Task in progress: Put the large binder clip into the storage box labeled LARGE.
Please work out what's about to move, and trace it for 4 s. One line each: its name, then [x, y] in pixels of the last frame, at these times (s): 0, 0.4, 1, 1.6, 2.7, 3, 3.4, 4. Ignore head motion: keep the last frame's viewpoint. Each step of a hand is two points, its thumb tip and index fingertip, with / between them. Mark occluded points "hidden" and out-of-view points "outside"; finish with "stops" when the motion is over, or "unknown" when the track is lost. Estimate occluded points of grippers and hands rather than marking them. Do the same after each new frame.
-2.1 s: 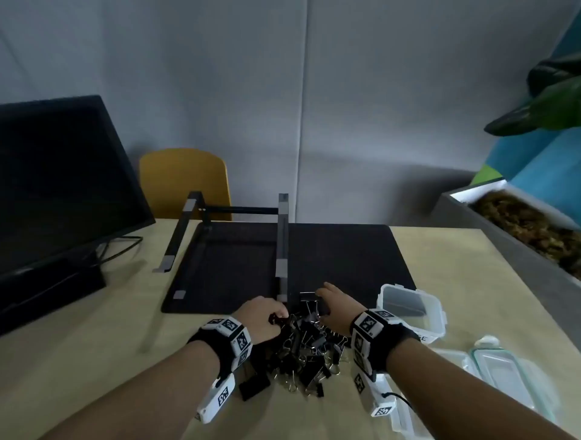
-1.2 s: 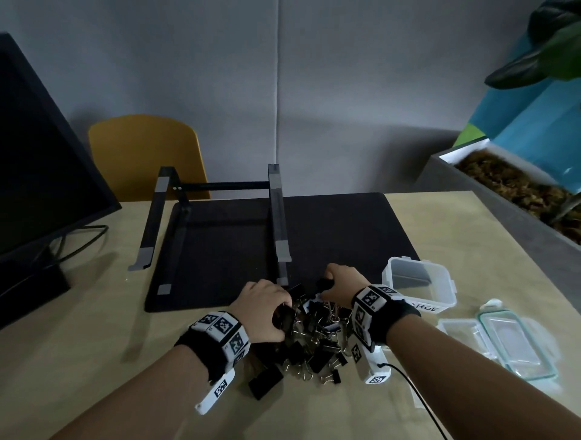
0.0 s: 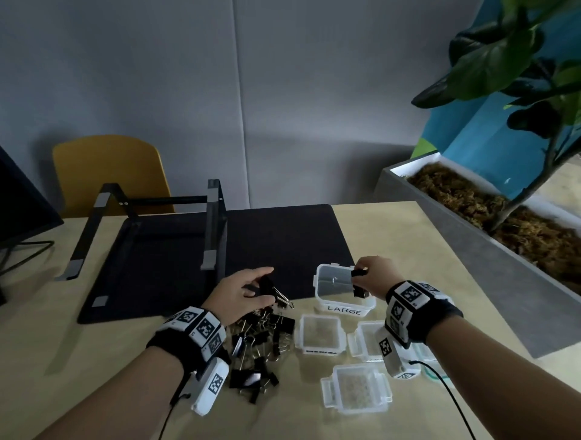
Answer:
large black binder clip: [269, 288] [294, 277] [317, 279] hidden [321, 293] stops
large black binder clip: [359, 282] [356, 291] [358, 295] [359, 295] [353, 296] stops
left hand: [273, 298]/[276, 269] [301, 285]/[304, 269] [327, 291]/[329, 277] [334, 294]/[334, 290] [300, 295]/[305, 278] [256, 316]/[263, 303] [222, 343]/[238, 322] [225, 323]/[255, 294]
right hand: [357, 278]/[356, 276] [357, 285]/[356, 284] [364, 293]/[354, 286] [363, 296]/[358, 284] [361, 290]/[355, 277] [329, 300]/[326, 295] [283, 323]/[282, 310] [284, 326]/[286, 320]

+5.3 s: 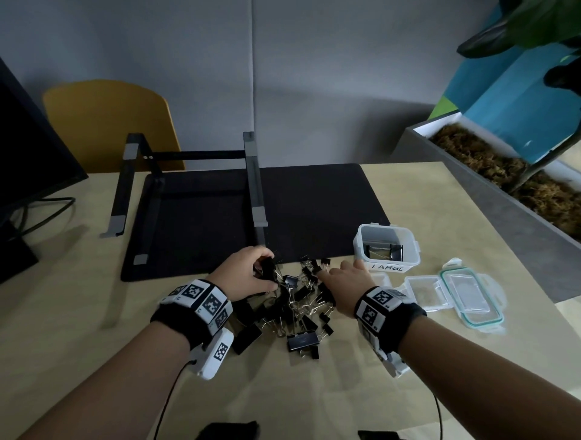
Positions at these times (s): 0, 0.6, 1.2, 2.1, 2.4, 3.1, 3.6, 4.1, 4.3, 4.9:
large black binder clip: [267, 269] [275, 264] [274, 260] [317, 245] [330, 238] [372, 244] [367, 245] [368, 250] [372, 246] [370, 245]
large black binder clip: [326, 292] [332, 296] [336, 269] [408, 238] [402, 244] [399, 252] [399, 251] [399, 252] [399, 250] [398, 247]
left hand: [278, 284]/[277, 255] [283, 282]/[286, 249] [289, 264]/[281, 246] [331, 251]/[323, 233] [342, 247]/[335, 223] [386, 249]/[381, 233] [377, 248]/[373, 239] [369, 245]/[375, 240] [371, 246]/[371, 240] [300, 282]/[308, 270]
right hand: [337, 292]/[321, 272] [338, 302]/[332, 280] [330, 280]/[330, 255] [405, 248]/[406, 224] [405, 256]/[402, 232] [408, 253]/[394, 244] [407, 252]/[393, 243] [405, 254]/[393, 241] [407, 254]/[394, 240] [371, 271]/[363, 260]

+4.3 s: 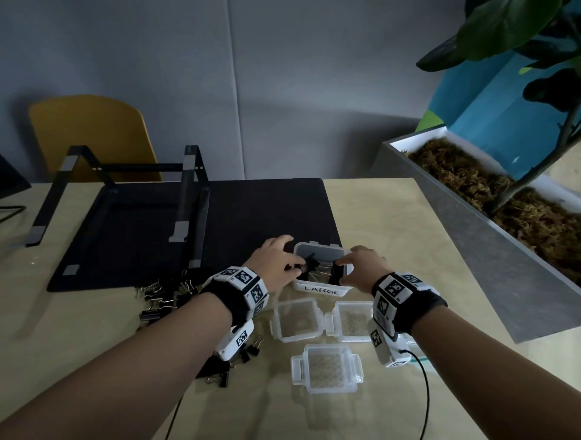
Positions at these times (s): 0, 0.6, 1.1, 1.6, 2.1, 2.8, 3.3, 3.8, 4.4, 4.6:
large black binder clip: [146, 360] [146, 360] [146, 360] [146, 360] [151, 357] [189, 315] [230, 270] [265, 248] [293, 243] [304, 255]
large black binder clip: [211, 367] [211, 367] [211, 367] [217, 352] [219, 346] [242, 317] [321, 275] [340, 266] [346, 262] [344, 264]
left hand: [301, 267]/[306, 260] [217, 302]/[230, 290] [181, 317]/[185, 310] [162, 344]/[166, 325] [160, 377]/[166, 338] [199, 323]/[202, 313] [240, 273]/[247, 260] [275, 255]/[282, 241] [304, 250]/[306, 241] [308, 265]/[312, 251]
right hand: [342, 277]/[334, 260] [287, 294]/[285, 281] [213, 362]/[217, 345] [203, 366]/[219, 333] [201, 359]/[220, 335] [229, 329]/[243, 310] [317, 284]/[325, 271] [338, 270]/[344, 258] stops

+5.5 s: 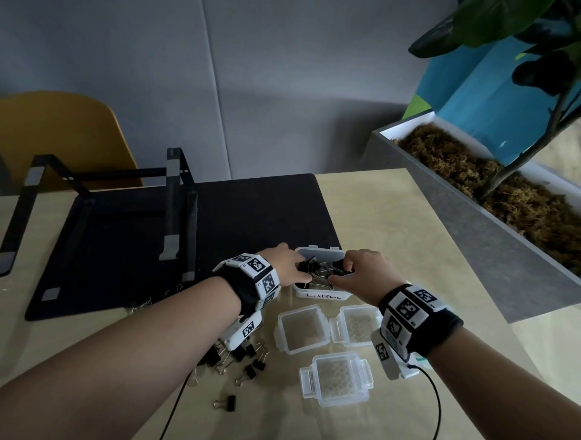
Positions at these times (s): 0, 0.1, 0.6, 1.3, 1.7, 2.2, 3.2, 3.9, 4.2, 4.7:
large black binder clip: [340, 267] [339, 267] [339, 282] [339, 280] [342, 279] [333, 274] [343, 284] [344, 279] [340, 270] [327, 285]
left hand: [312, 276]/[303, 261] [312, 275]/[305, 256] [308, 266]/[301, 267] [307, 262]/[306, 262] [308, 269]/[303, 265] [306, 264]/[301, 266] [301, 262]/[298, 267] [307, 264]/[299, 264] stops
right hand: [331, 275]/[345, 273] [330, 278]/[344, 274] [344, 280]/[348, 275] [345, 290]/[342, 284] [344, 286]/[334, 274] [339, 289]/[341, 287] [339, 296]/[342, 280] [339, 289]/[345, 276] [331, 278]/[345, 264] [337, 278]/[334, 272]

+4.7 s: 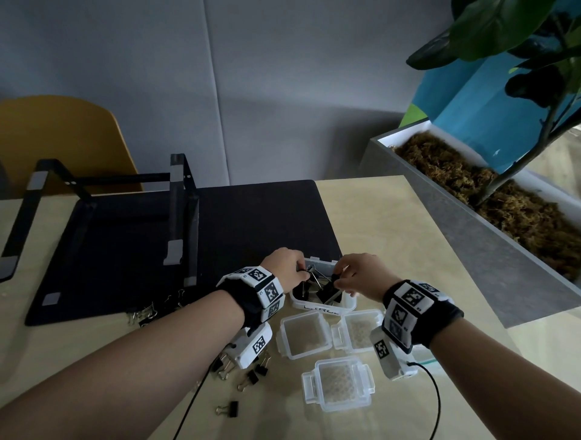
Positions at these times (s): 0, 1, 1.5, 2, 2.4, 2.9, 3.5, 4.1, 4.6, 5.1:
left hand: [308, 270]/[303, 268] [307, 277]/[303, 274] [310, 282]/[303, 276] [309, 282]/[304, 278] [307, 281]/[302, 279] [305, 280]/[305, 274] [299, 290]/[302, 268] [250, 307]/[253, 289] [163, 331]/[172, 316] [158, 349]/[164, 327]
right hand: [339, 283]/[336, 278] [332, 288]/[330, 285] [333, 290]/[327, 279] [328, 280]/[316, 279] [311, 297]/[318, 298] [323, 301]/[321, 292] [327, 294]/[324, 287] [304, 300]/[303, 300] [230, 344]/[228, 338] [201, 327]/[198, 308]

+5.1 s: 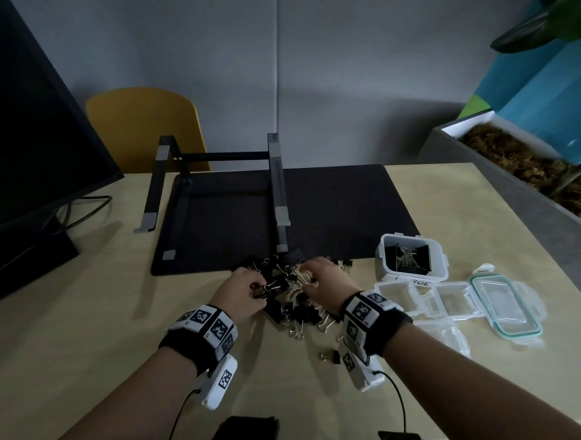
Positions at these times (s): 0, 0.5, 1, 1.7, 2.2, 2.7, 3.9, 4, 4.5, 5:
large black binder clip: [273, 309] [270, 307] [278, 303] [281, 297] [282, 305] [282, 277] [358, 245] [364, 244] [376, 237] [382, 237]
large black binder clip: [294, 258] [292, 262] [307, 265] [320, 280] [322, 282] [326, 281] [443, 233] [444, 236] [432, 254] [430, 254]
left hand: [265, 301]/[267, 283] [278, 315]/[269, 296] [291, 307]/[272, 284] [289, 300]/[283, 283] [282, 318]/[283, 291] [295, 290]/[284, 274] [373, 254]/[356, 234] [377, 254]/[361, 232] [389, 248]/[374, 227] [396, 247]/[379, 227]
right hand: [303, 284]/[297, 269] [298, 270]/[291, 252] [308, 270]/[311, 252] [331, 271]/[329, 268] [333, 281]/[328, 272] [325, 287]/[333, 272] [444, 245]/[432, 220] [439, 244]/[435, 225] [437, 251]/[436, 251] [438, 253]/[436, 255]

